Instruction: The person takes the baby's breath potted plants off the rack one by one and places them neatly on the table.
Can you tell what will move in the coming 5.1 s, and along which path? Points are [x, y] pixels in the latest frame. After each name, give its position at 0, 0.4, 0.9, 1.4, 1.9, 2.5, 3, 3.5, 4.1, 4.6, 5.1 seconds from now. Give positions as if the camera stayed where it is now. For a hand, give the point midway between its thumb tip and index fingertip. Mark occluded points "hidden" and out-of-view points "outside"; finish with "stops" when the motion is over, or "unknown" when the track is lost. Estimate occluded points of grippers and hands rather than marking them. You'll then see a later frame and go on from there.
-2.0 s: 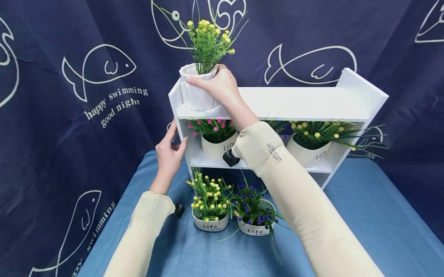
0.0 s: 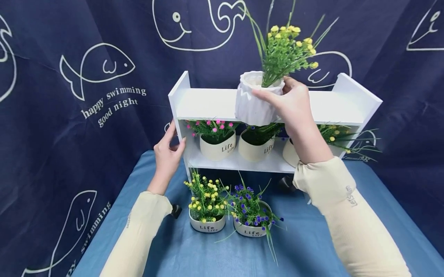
yellow flowers in white ribbed pot: [264, 85] [277, 89] [286, 95] [296, 105] [301, 119] [308, 135] [309, 150] [309, 162] [306, 173] [305, 180] [303, 187]
right hand: [265, 83] [278, 88] [288, 95] [299, 107] [306, 122] [312, 140] [313, 154] [312, 167] [312, 179] [309, 186] [307, 195]

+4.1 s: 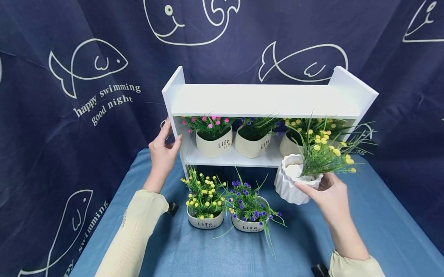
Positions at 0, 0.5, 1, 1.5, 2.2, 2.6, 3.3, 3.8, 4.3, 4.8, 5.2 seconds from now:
yellow flowers in white ribbed pot: [303, 168] [301, 175] [300, 182] [298, 189] [296, 196] [295, 198] [295, 203] stops
right hand: [308, 174] [306, 181] [304, 190] [301, 197] [301, 205] [299, 207] [299, 213] [305, 214] [322, 208] [337, 199] [342, 185]

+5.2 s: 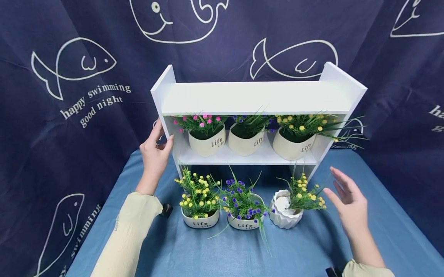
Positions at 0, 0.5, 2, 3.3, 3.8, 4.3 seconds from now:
left hand: [171, 124] [170, 124] [171, 125] [183, 141] [194, 138] [199, 136]
right hand: [334, 180] [361, 144] [348, 95] stops

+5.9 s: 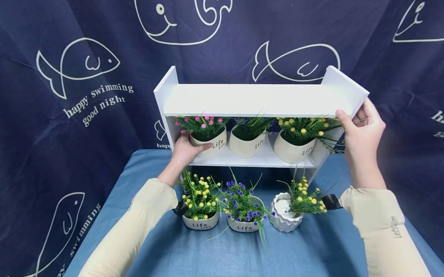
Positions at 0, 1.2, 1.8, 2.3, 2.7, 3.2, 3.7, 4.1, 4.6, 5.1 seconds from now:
pink flowers in cream Life pot: [207, 137] [205, 141] [204, 144] [201, 146] [200, 149] [200, 151] [198, 152] [199, 153] [209, 165] [226, 177]
left hand: [206, 137] [204, 144] [203, 148] [201, 152] [199, 156] [198, 160] [197, 163] [195, 166] [201, 181] [218, 192]

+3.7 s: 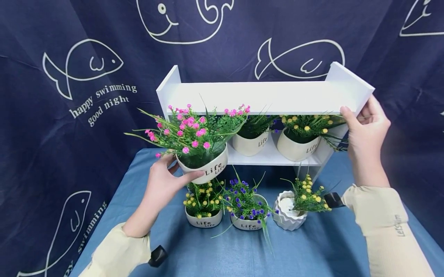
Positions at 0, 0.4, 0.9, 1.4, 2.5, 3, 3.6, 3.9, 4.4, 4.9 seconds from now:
pink flowers in cream Life pot: [201, 151] [201, 152] [212, 164] [229, 176] [257, 194] [269, 202] [277, 208] [278, 209] [281, 212] [290, 223]
left hand: [200, 162] [198, 165] [204, 180] [220, 191] [250, 201] [262, 209] [268, 217] [270, 218] [272, 223] [282, 230]

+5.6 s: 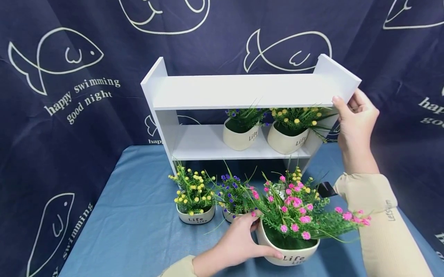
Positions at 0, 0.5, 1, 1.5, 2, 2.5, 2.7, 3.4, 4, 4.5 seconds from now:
pink flowers in cream Life pot: [291, 229] [294, 232] [296, 232] [300, 235] [298, 232] [297, 234] stops
left hand: [280, 233] [285, 241] [289, 246] [293, 244] [292, 239] [291, 240] [291, 243] [287, 250] [286, 242] [285, 244]

